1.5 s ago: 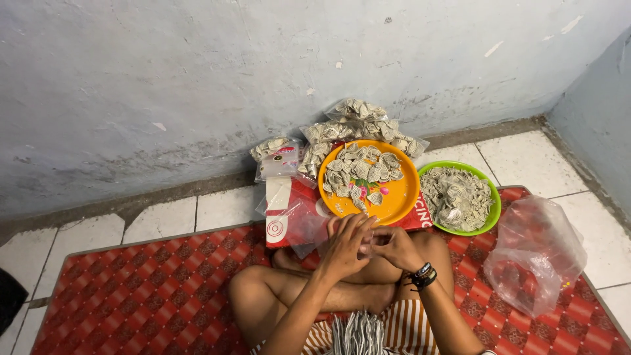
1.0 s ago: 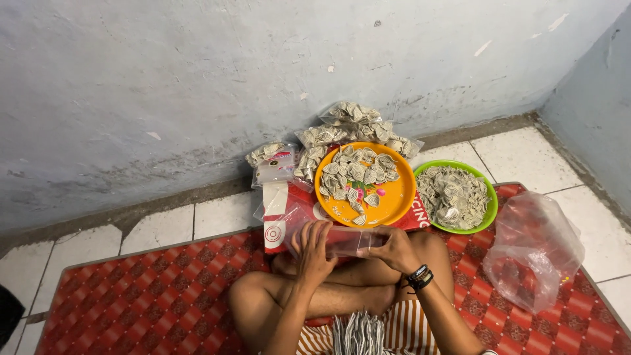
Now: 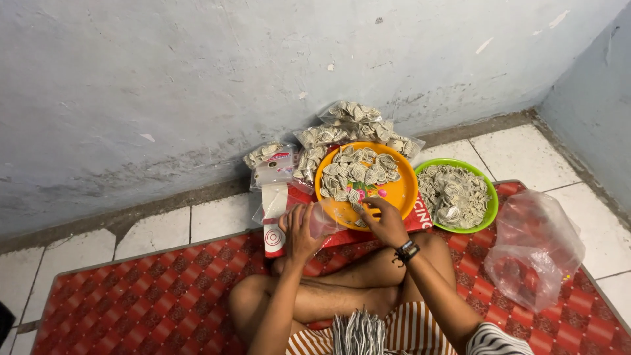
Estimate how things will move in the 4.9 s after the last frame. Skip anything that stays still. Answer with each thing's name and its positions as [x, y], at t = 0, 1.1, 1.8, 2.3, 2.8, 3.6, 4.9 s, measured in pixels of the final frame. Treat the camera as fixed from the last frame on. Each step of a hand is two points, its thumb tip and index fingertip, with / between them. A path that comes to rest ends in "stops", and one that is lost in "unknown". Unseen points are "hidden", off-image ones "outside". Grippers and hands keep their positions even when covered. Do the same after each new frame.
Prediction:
right hand: [360, 213]/[362, 200] [350, 199]/[347, 189] [336, 201]/[333, 186] [349, 201]/[347, 192] [351, 204]/[346, 191] [356, 204]/[356, 196] [336, 207]/[333, 201]

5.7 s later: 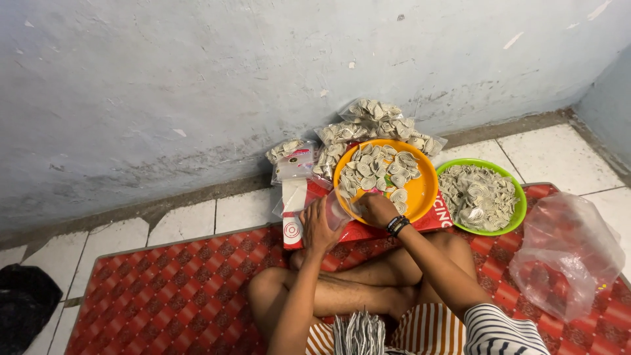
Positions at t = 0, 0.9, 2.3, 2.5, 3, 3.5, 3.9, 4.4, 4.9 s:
right hand: [364, 214]/[359, 206] [363, 209]/[354, 201] [356, 197]/[356, 194] [372, 206]/[371, 199] [375, 218]/[374, 209] [375, 216]/[376, 208] [376, 205]/[376, 199] [363, 196]/[364, 192] [362, 201]/[360, 197]

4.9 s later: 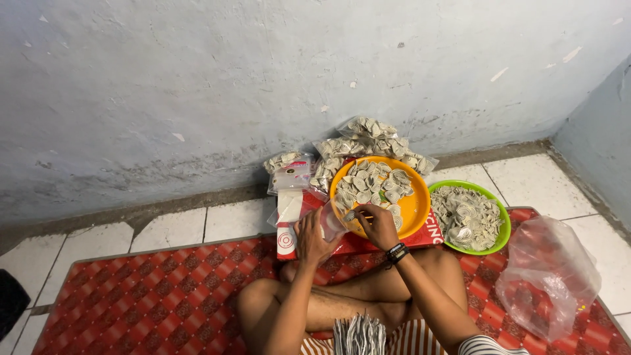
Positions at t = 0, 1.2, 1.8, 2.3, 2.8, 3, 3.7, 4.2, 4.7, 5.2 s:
round grey cracker: hidden hidden hidden hidden hidden hidden [363, 214] [357, 210] [352, 216] [343, 215]
right hand: [358, 214]/[356, 210] [377, 227]/[371, 219] [378, 231]/[380, 220] [383, 225]/[382, 218] [375, 230]/[378, 223] [377, 230]/[380, 222] [369, 214]/[372, 211] [357, 211]/[359, 207] [356, 207]/[354, 209] [353, 211]/[348, 213]

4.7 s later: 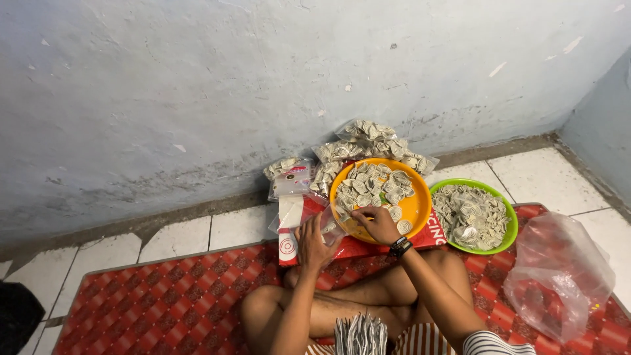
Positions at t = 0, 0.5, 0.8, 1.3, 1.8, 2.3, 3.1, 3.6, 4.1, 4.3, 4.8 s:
clear bag filled with crackers: [366, 131] [366, 131] [366, 131] [366, 131] [366, 131] [366, 131] [366, 131] [366, 131] [370, 186] [366, 181] [357, 134]
round grey cracker: [351, 222] [342, 222] [335, 229] [331, 231] [328, 233] [318, 224] stops
left hand: [343, 238]/[322, 212] [342, 237]/[322, 210] [343, 238]/[326, 212] [342, 240]/[329, 211] [343, 231]/[319, 207] [342, 226]/[310, 203] stops
right hand: [355, 213]/[353, 215] [351, 218]/[347, 220] [345, 227]/[343, 226] [339, 232]/[341, 236] [338, 228]/[343, 233] [368, 204]/[363, 200] [372, 233]/[373, 219] [371, 223]/[378, 215] [376, 198]/[380, 169] [372, 188]/[373, 165] [359, 138]/[349, 121]

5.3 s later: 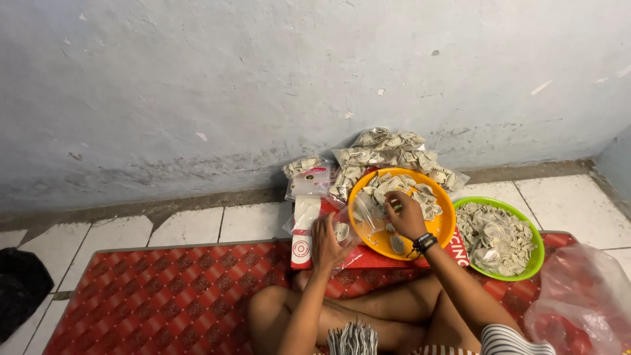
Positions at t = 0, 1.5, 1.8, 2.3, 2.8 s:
right hand: [385, 204]/[385, 197] [396, 230]/[396, 223] [397, 222]/[397, 217] [382, 215]/[379, 210] [395, 244]/[395, 235]

